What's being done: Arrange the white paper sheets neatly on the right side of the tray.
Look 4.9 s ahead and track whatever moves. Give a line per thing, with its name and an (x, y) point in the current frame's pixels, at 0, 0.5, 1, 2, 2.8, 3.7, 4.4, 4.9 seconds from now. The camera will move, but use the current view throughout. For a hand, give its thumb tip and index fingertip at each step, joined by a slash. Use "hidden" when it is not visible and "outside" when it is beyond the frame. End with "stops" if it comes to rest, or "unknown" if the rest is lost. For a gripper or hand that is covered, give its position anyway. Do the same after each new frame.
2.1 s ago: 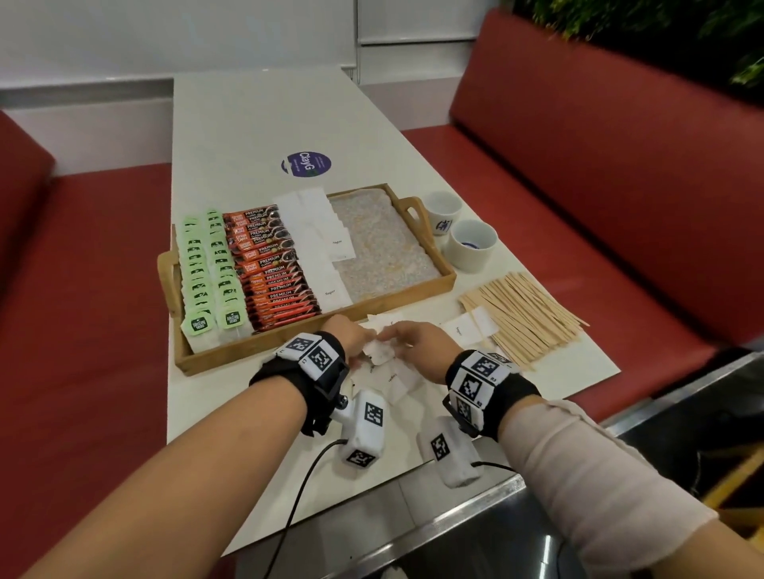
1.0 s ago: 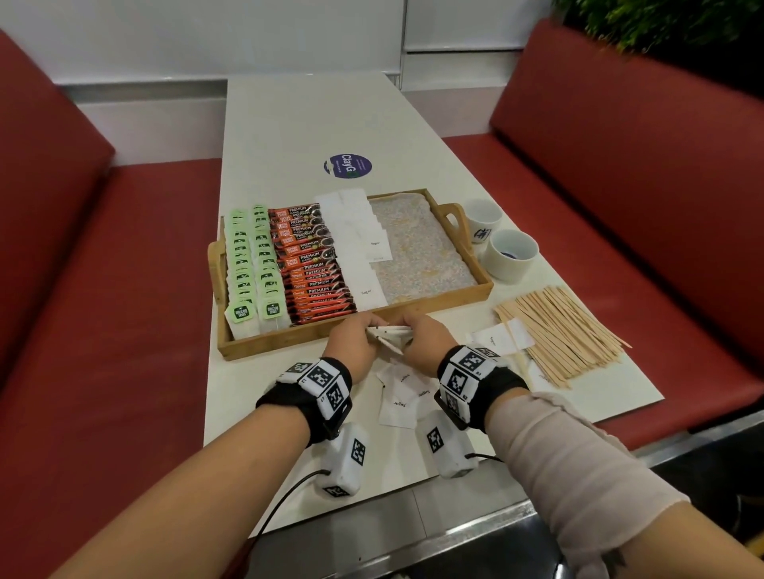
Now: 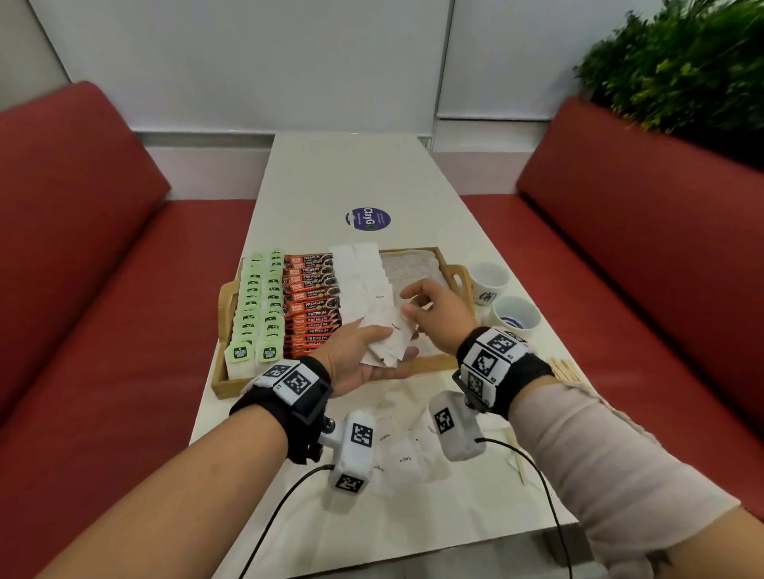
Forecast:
first stack of white sugar packets: (387, 334) (369, 300) (341, 279) (336, 287) (343, 286) (331, 288) (336, 292) (345, 294)
white sugar packet: hidden (395, 294) (395, 296) (378, 304) hidden hidden hidden hidden
left hand: (392, 330)/(405, 321) (388, 300)/(386, 283) (350, 274)/(349, 267) (336, 269)/(344, 271) (361, 287)/(351, 275) (334, 278)/(340, 271) (339, 284)/(340, 273) (350, 285)/(344, 277)
right hand: (403, 303)/(401, 296) (399, 306)/(406, 310) (404, 303)/(408, 305) (391, 312)/(393, 308) (366, 289)/(373, 294) (392, 311)/(399, 313) (391, 309)/(400, 315) (372, 275)/(381, 270)

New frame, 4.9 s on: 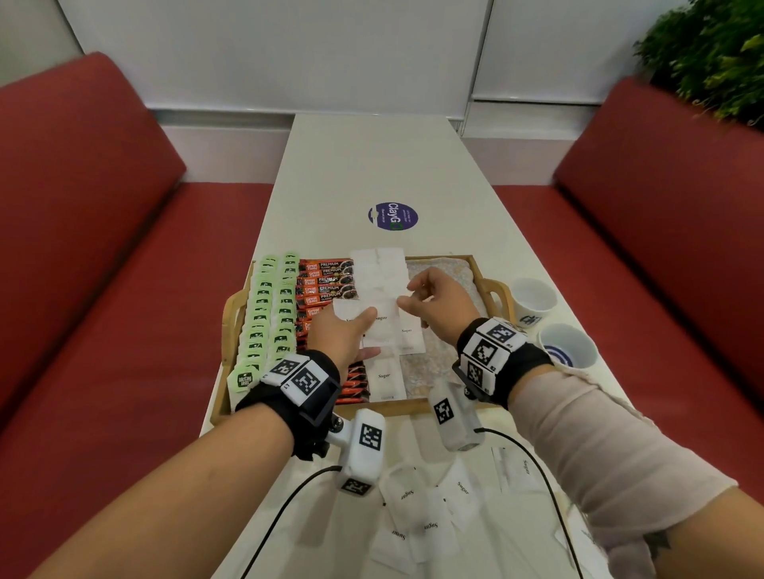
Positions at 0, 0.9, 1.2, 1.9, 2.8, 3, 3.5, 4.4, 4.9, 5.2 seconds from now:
first stack of white sugar packets: (366, 318) (353, 320) (350, 316) (371, 315) hidden hidden hidden hidden hidden hidden
second stack of white sugar packets: (421, 513) (421, 513) (421, 513) (421, 513) (421, 513) (421, 513) (421, 513) (421, 513) (400, 521) (400, 523)
left hand: (373, 308)/(366, 296) (355, 315)/(363, 296) (351, 313)/(359, 294) (367, 307)/(372, 300) (366, 311)/(366, 302) (364, 311)/(364, 300) (371, 321)/(372, 311) (396, 475)/(372, 482) (393, 498)/(384, 517) (388, 515)/(378, 530)
right hand: (399, 296)/(410, 291) (426, 337)/(433, 338) (420, 338)/(425, 342) (405, 302)/(406, 314) (426, 344)/(433, 349) (422, 347)/(428, 352) (422, 342)/(435, 353) (427, 480)/(462, 507) (406, 504)/(440, 523) (405, 503)/(434, 526)

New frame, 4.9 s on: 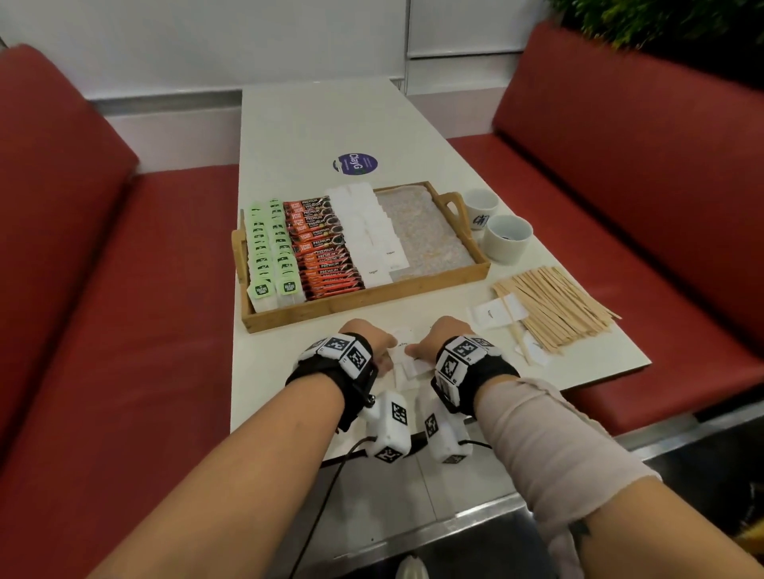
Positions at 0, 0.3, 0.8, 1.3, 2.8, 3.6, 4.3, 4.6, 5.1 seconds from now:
second stack of white sugar packets: (403, 364) (404, 366) (401, 367) (407, 355) (411, 326) stops
small bunch of white sugar packets: (498, 313) (498, 313) (498, 313) (498, 313) (500, 310) (456, 306) (427, 295) stops
wooden stir stick: (511, 318) (511, 318) (511, 318) (511, 318) (498, 304) (454, 303) (440, 304) stops
left hand: (396, 345)/(392, 356) (394, 358)/(389, 361) (395, 357)/(389, 371) (408, 357)/(396, 366) (421, 320)/(423, 315) (422, 315)/(423, 310) (428, 297)/(424, 304) (426, 304)/(434, 305) (419, 314)/(428, 299)
right hand: (406, 348)/(433, 351) (405, 350)/(429, 352) (403, 368)/(426, 362) (396, 369)/(416, 362) (439, 334)/(469, 315) (470, 316)/(472, 307) (481, 331)/(477, 300) (480, 329)/(471, 300) (473, 292)/(473, 296)

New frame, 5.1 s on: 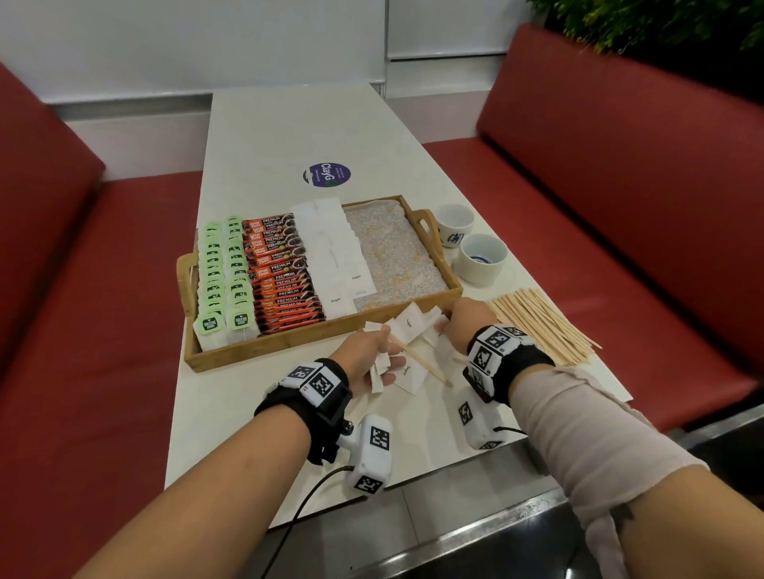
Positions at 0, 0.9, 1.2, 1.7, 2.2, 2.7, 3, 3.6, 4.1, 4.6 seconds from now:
second stack of white sugar packets: (378, 361) (362, 311) (344, 309) (315, 290) (316, 275) (320, 278) (326, 281) (320, 280) (305, 287) (316, 285)
white sugar packet: (412, 322) (399, 289) (371, 273) (367, 274) (360, 287) (363, 290) (363, 290) (363, 290) hidden hidden
white sugar packet: hidden hidden hidden hidden hidden hidden (337, 251) (359, 255) (372, 283) (362, 297)
left hand: (383, 349)/(393, 331) (385, 295)/(390, 285) (363, 290)/(370, 281) (309, 266)/(321, 262) (316, 261)/(322, 249) (325, 260)/(330, 252) (340, 252)/(342, 251) (344, 271)/(340, 256) (301, 247)/(313, 247) (304, 260)/(313, 254)
right hand: (442, 322)/(443, 326) (393, 281)/(405, 285) (377, 275)/(390, 282) (382, 265)/(385, 270) (370, 280)/(373, 281) (351, 245)/(354, 250) (344, 266)/(362, 259) (355, 255)/(350, 247) (376, 275)/(377, 266) (367, 296)/(379, 281)

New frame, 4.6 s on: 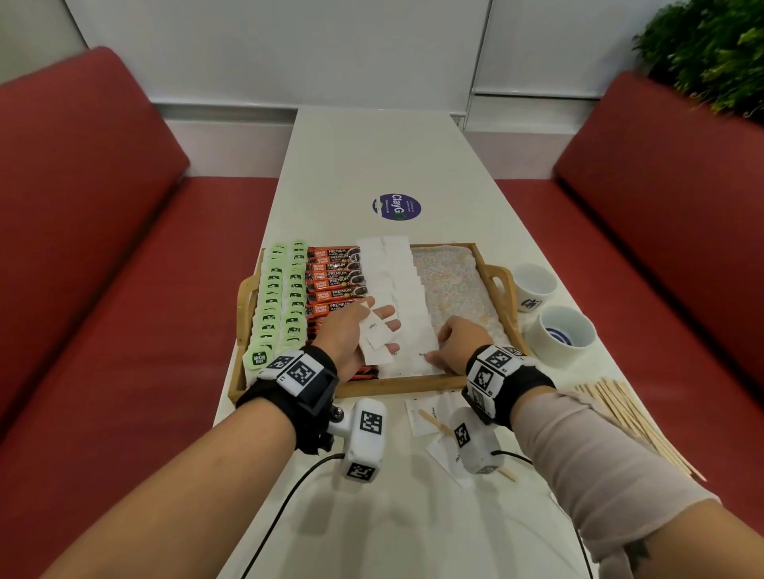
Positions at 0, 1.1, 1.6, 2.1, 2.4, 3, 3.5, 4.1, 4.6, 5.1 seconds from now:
second stack of white sugar packets: (375, 337) (380, 325) (365, 284) (362, 280) (363, 280) (375, 276) (386, 261) (401, 251) stops
white sugar packet: hidden (396, 259) (382, 253) (373, 255) stops
left hand: (369, 309)/(377, 301) (384, 286)/(388, 288) (365, 249)/(364, 265) (359, 246)/(356, 256) (360, 244)/(358, 252) (372, 248)/(368, 254) (377, 254)/(380, 257) (353, 257)/(360, 250) (363, 262)/(367, 257) (422, 323)/(425, 317)
right hand: (425, 354)/(441, 340) (407, 257)/(411, 255) (394, 242)/(391, 237) (378, 242)/(380, 238) (370, 230)/(373, 244) (374, 274)/(386, 270) (389, 242)/(394, 250) (412, 249)/(416, 242) (410, 247)/(419, 243) (452, 309)/(461, 302)

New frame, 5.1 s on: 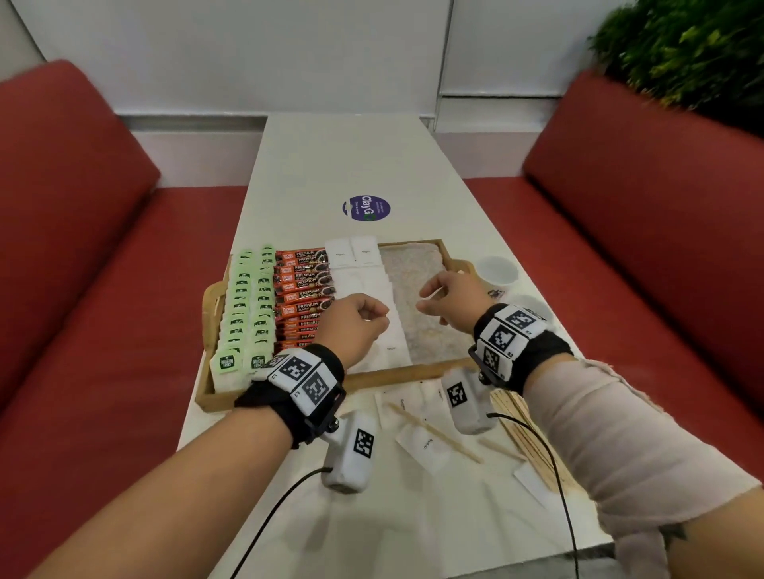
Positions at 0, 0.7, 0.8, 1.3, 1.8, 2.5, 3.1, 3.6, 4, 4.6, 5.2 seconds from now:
small bunch of white sugar packets: (412, 405) (412, 405) (397, 412) (378, 394) (378, 396) (381, 421) (402, 428) (416, 408) (412, 398) (418, 384) (393, 389)
white sugar packet: (532, 484) hidden hidden hidden hidden (457, 467) (462, 460) (465, 450) (465, 436) (437, 411) (402, 404)
wooden stir stick: (434, 432) (434, 432) (434, 432) (434, 432) (434, 432) (434, 432) (434, 432) (434, 432) (434, 432) (434, 432) (438, 416)
left hand: (386, 318)/(387, 312) (372, 404)/(382, 388) (372, 414)/(377, 402) (371, 409)/(359, 370) (387, 415)/(393, 399) (386, 434)/(391, 406) (404, 445)/(408, 415) (420, 429)/(421, 402) (414, 416)/(419, 400) (437, 382)/(434, 379) (398, 390)/(395, 374)
right hand: (415, 302)/(422, 296) (406, 394)/(469, 372) (395, 400)/(456, 382) (377, 390)/(401, 379) (484, 437)/(481, 440) (472, 484)/(472, 463) (456, 469)/(481, 457) (477, 462)/(464, 427) (469, 448)/(472, 412) (429, 386)/(444, 388) (462, 426)/(469, 416)

